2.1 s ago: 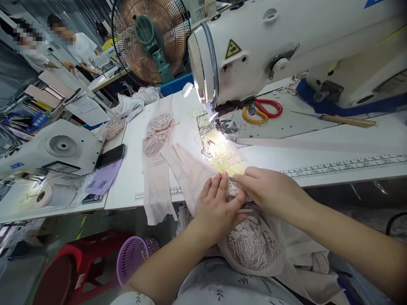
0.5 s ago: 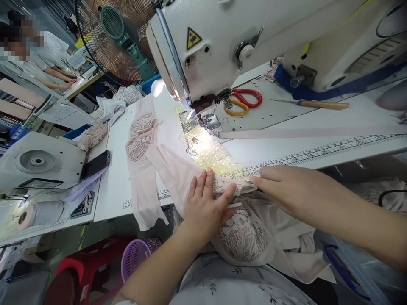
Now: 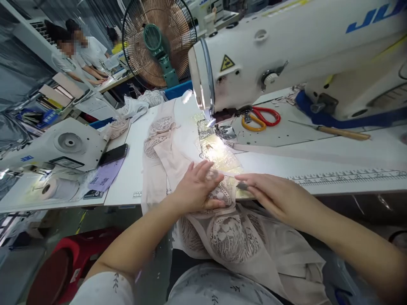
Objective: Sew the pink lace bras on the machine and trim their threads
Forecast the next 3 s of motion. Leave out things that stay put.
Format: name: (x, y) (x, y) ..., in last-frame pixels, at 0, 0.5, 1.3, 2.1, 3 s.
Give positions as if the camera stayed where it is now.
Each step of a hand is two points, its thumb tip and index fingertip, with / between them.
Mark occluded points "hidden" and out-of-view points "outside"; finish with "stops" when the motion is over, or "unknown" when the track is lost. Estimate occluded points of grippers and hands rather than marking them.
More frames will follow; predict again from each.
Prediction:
pink lace bra: (219, 220) (220, 221) (222, 219) (213, 227) (214, 235)
left hand: (227, 209)/(222, 175) (250, 208)/(237, 178) (250, 210)/(238, 178) (225, 206)/(211, 182) (226, 217)/(214, 189)
right hand: (252, 188)/(240, 186) (241, 174)/(235, 175) (254, 174)/(246, 177) (224, 174)/(222, 183) (207, 171)/(214, 178)

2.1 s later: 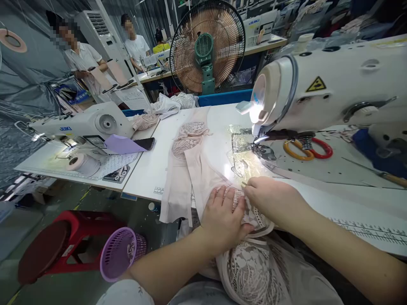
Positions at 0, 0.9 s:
pink lace bra: (238, 246) (238, 255)
left hand: (255, 227)/(242, 198) (258, 240)/(245, 205)
right hand: (260, 193)/(256, 201) (240, 184)/(247, 194)

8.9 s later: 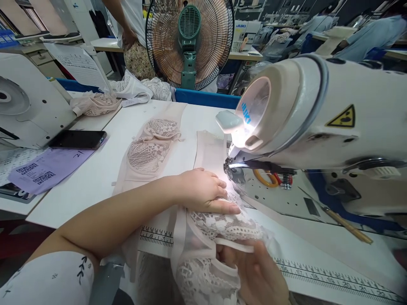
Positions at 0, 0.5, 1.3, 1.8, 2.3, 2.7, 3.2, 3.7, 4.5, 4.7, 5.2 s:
pink lace bra: (207, 237) (203, 224) (202, 214) (202, 211) (203, 205) (200, 206) (178, 196) (181, 214) (183, 206) (183, 204) (180, 200)

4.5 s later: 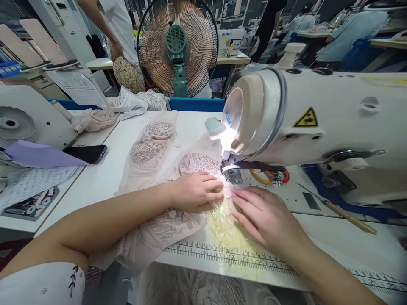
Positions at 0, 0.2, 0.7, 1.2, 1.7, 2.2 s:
pink lace bra: (184, 212) (184, 209) (181, 206) (182, 209) (183, 207) (184, 201)
left hand: (215, 207)/(222, 198) (212, 204)/(221, 196) (212, 184)/(215, 186) (213, 195)/(221, 194) (215, 198)/(221, 195) (213, 192)/(221, 190)
right hand: (236, 209)/(230, 198) (245, 196)/(232, 189) (234, 188)/(231, 190) (237, 199)/(227, 196) (239, 201)/(229, 197) (240, 204)/(229, 197)

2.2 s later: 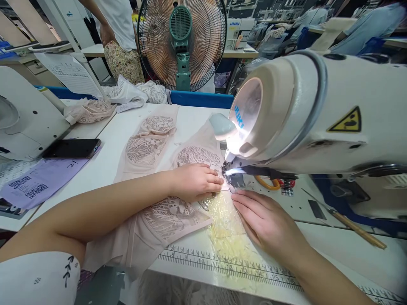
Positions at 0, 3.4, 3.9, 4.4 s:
pink lace bra: (181, 203) (184, 186) (174, 187) (147, 241)
red and yellow scissors: (272, 183) hidden hidden outside
left hand: (213, 195)/(221, 193) (213, 153)/(218, 149) (196, 161)/(195, 162) (163, 197)/(169, 196)

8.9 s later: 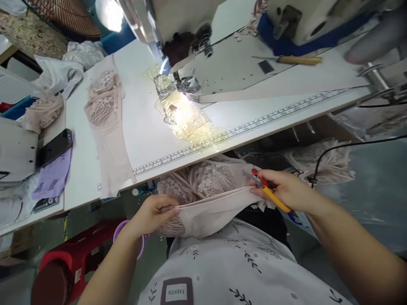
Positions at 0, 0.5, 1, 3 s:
pink lace bra: (207, 202) (209, 196) (205, 193) (232, 190)
left hand: (179, 208)/(179, 211) (179, 205)/(182, 208) (178, 194)/(178, 196) (238, 190)/(228, 191)

